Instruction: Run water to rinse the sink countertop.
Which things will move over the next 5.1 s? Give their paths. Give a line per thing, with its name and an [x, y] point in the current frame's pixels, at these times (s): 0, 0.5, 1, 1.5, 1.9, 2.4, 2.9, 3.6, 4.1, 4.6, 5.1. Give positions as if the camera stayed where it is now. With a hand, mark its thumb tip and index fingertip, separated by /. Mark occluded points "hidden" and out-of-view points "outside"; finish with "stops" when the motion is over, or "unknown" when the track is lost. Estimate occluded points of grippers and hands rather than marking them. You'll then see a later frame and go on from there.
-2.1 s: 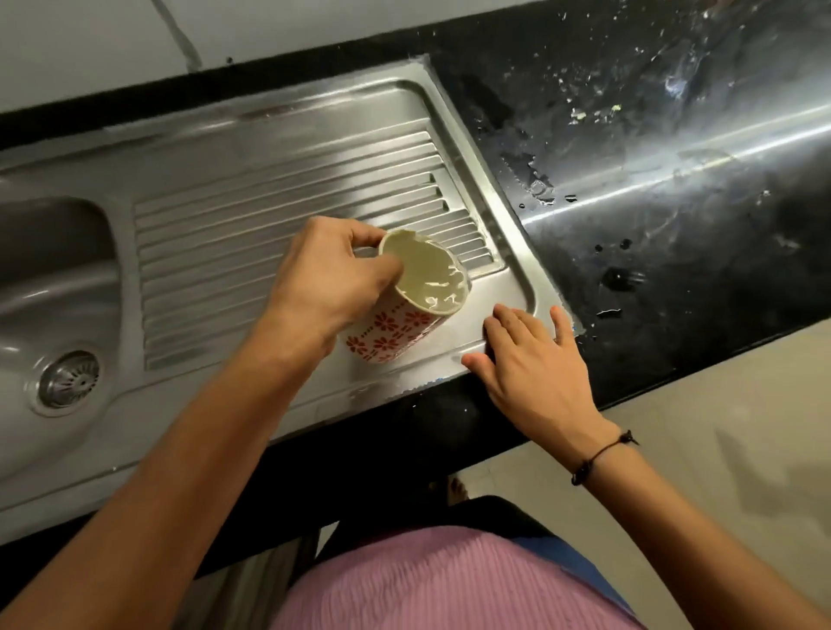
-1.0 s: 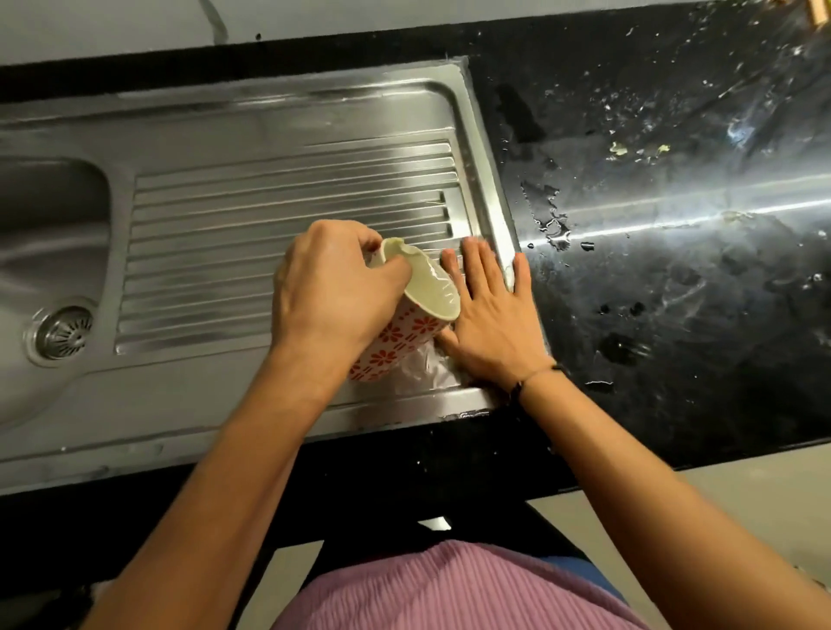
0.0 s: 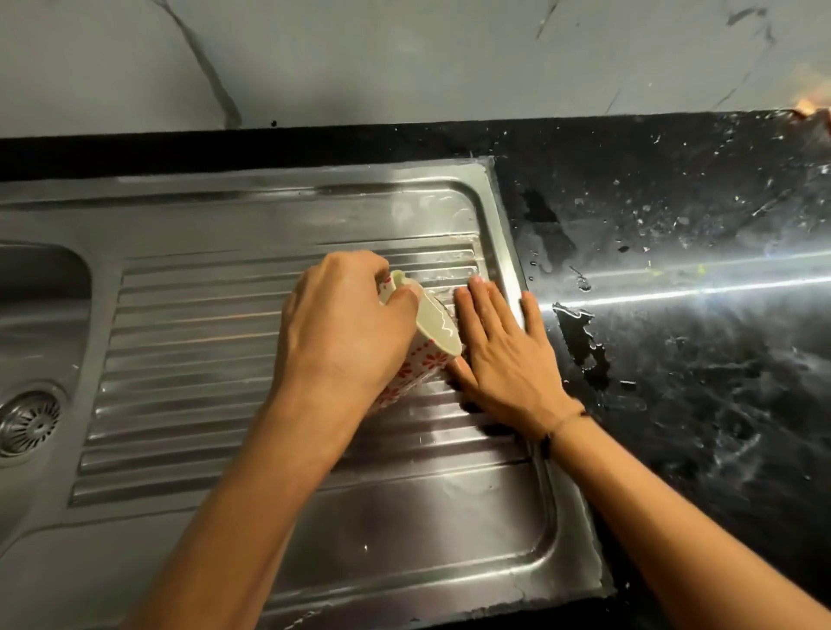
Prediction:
cream mug with red flower pattern: [426, 340] [427, 291] [419, 267] [400, 280] [377, 276] [375, 260] [323, 296] [140, 321] [27, 343] [62, 307] [217, 286]
left hand: [408, 270]/[396, 276] [400, 228]/[397, 231] [383, 209]/[372, 202] [360, 220]/[346, 211] [331, 218]/[323, 217] [332, 199]/[319, 195] [268, 228]/[252, 216] [59, 270]/[27, 238] outside [1, 262]/[3, 235] [315, 236]/[313, 241]
right hand: [433, 339]/[461, 291] [429, 290]/[458, 235] [406, 239]/[434, 190] [407, 245]/[427, 189] [395, 257]/[389, 206] [393, 239]/[425, 194] [370, 259]/[372, 209] [209, 270]/[241, 206] [164, 271]/[200, 213] [140, 286]/[139, 234] [396, 280]/[461, 247]

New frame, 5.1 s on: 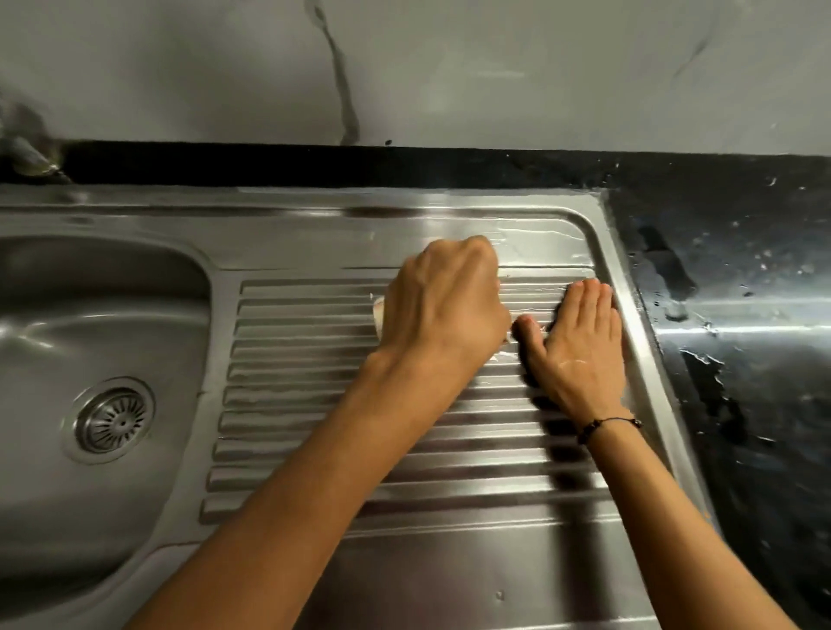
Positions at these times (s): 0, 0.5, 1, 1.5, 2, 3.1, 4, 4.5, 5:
cream mug with red flower pattern: [379, 316] [402, 263] [446, 302] [244, 375] [6, 400] outside outside outside [7, 307]
left hand: [485, 273]/[482, 277] [502, 232]/[491, 233] [429, 235]/[410, 235] [175, 346]/[151, 297] outside outside outside outside outside
right hand: [523, 313]/[579, 281] [502, 283]/[539, 241] [415, 275]/[428, 215] [255, 296]/[270, 226] [173, 324]/[156, 276] outside outside outside outside

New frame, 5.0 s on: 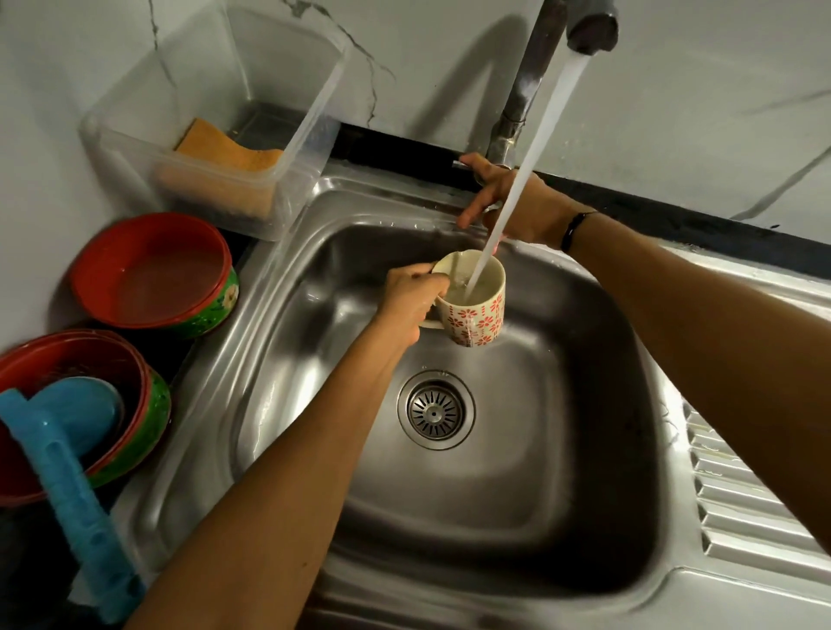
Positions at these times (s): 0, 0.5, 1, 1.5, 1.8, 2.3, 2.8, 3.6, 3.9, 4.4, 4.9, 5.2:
cream mug with red flower pattern: [470, 299] [487, 289] [482, 291] [481, 290] [481, 290] [479, 289] [547, 317] outside outside outside outside outside
chrome faucet lever handle: [465, 166] [466, 167] [464, 167] [464, 165] [463, 167] [464, 158] [510, 171] stops
left hand: [440, 291]/[456, 272] [460, 275]/[469, 255] [454, 277]/[463, 253] [455, 278]/[462, 254] [457, 277]/[462, 252] [456, 275]/[468, 248] [525, 293]/[550, 253] outside outside outside outside outside
right hand: [475, 227]/[460, 187] [474, 230]/[454, 198] [472, 228]/[451, 210] [471, 228]/[449, 206] [472, 227]/[440, 183] [469, 192]/[454, 168] [600, 265]/[590, 240] outside outside outside outside outside

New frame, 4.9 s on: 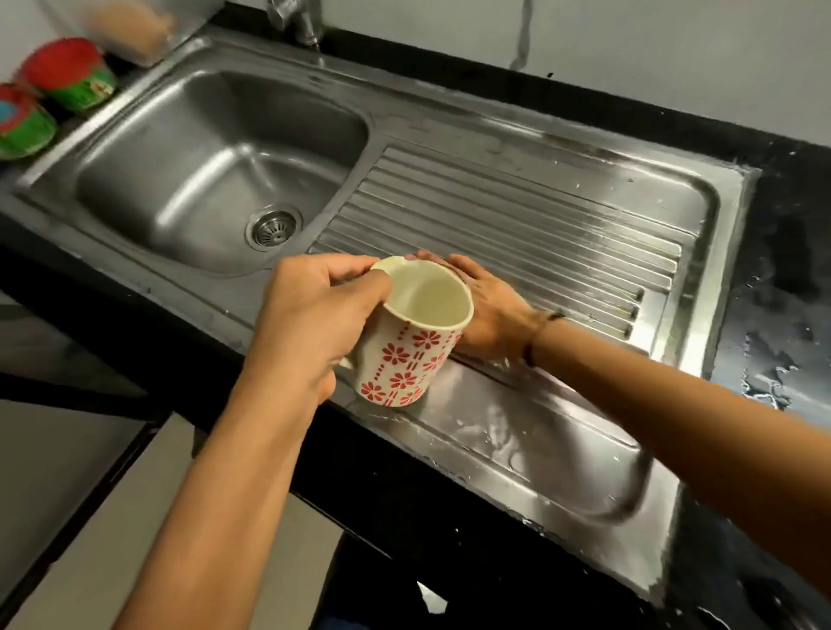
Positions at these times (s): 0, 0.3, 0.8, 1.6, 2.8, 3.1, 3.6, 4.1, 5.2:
cream mug with red flower pattern: [410, 333] [347, 297] [250, 259] [241, 245] [346, 255] [411, 274] [484, 299] [437, 265] [322, 207]
left hand: [384, 282]/[401, 263] [321, 256]/[332, 229] [233, 219]/[238, 192] [231, 196]/[247, 180] [350, 197]/[366, 186] [412, 220]/[426, 210] [485, 244]/[505, 239] [439, 215]/[454, 203] [318, 167]/[326, 151]
right hand: [412, 325]/[408, 264] [451, 343]/[430, 308] [369, 302]/[370, 261] [277, 270]/[298, 216] [363, 277]/[376, 229] [462, 315]/[462, 280] [595, 381]/[569, 323] [556, 338]/[530, 300] [419, 240]/[415, 213]

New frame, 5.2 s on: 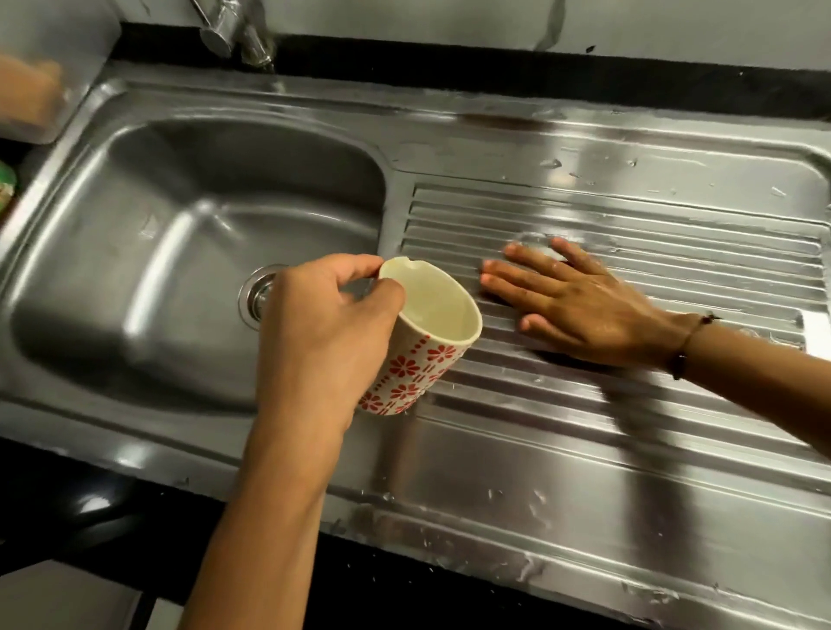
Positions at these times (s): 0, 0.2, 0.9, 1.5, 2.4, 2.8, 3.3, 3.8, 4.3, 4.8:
cream mug with red flower pattern: [419, 338] [404, 342] [395, 291] [392, 254] [496, 227] [712, 275] [688, 315] [775, 343] [807, 372] [756, 315]
left hand: [398, 281]/[401, 255] [381, 282]/[381, 253] [385, 219]/[387, 199] [378, 183]/[380, 163] [496, 155]/[493, 129] [724, 192]/[723, 178] [678, 243]/[698, 204] [785, 270]/[799, 251] [828, 296]/[811, 279] [783, 236]/[765, 216]
right hand: [513, 314]/[485, 271] [392, 315]/[360, 243] [483, 305]/[456, 272] [493, 280]/[470, 240] [542, 234]/[538, 185] [728, 267]/[733, 209] [654, 284]/[664, 222] [735, 317]/[728, 249] [715, 264]/[778, 214] [715, 238]/[801, 197]

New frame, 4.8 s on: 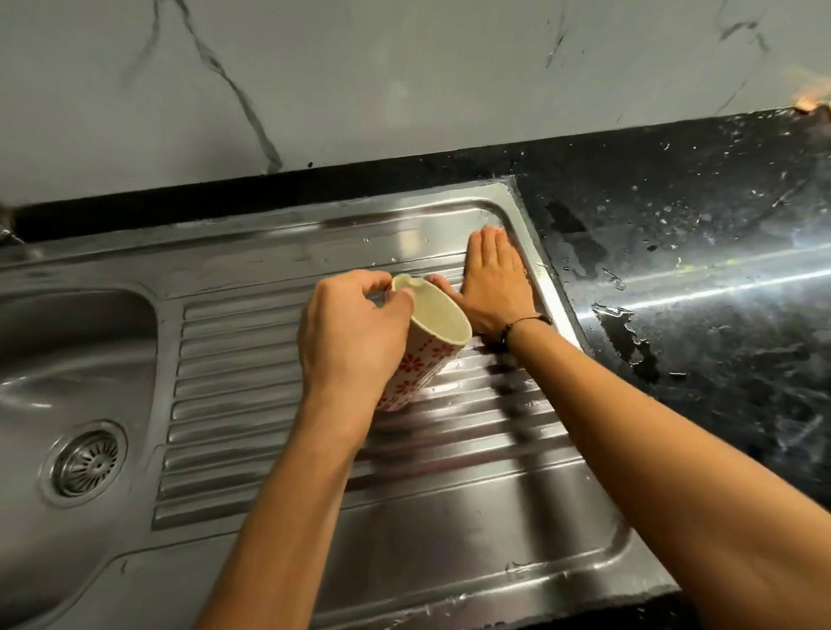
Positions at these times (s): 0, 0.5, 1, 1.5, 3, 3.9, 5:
cream mug with red flower pattern: [425, 339] [424, 305] [424, 272] [380, 292] [133, 333] [184, 312] [372, 297]
left hand: [407, 281]/[401, 268] [399, 263]/[392, 238] [382, 225]/[379, 216] [337, 247]/[319, 224] [84, 320]/[70, 278] [123, 285]/[112, 239] [315, 266]/[318, 225]
right hand: [434, 278]/[481, 232] [420, 262]/[433, 218] [397, 273]/[414, 214] [363, 298]/[333, 257] [197, 304]/[191, 259] [206, 297]/[202, 252] [419, 272]/[429, 229]

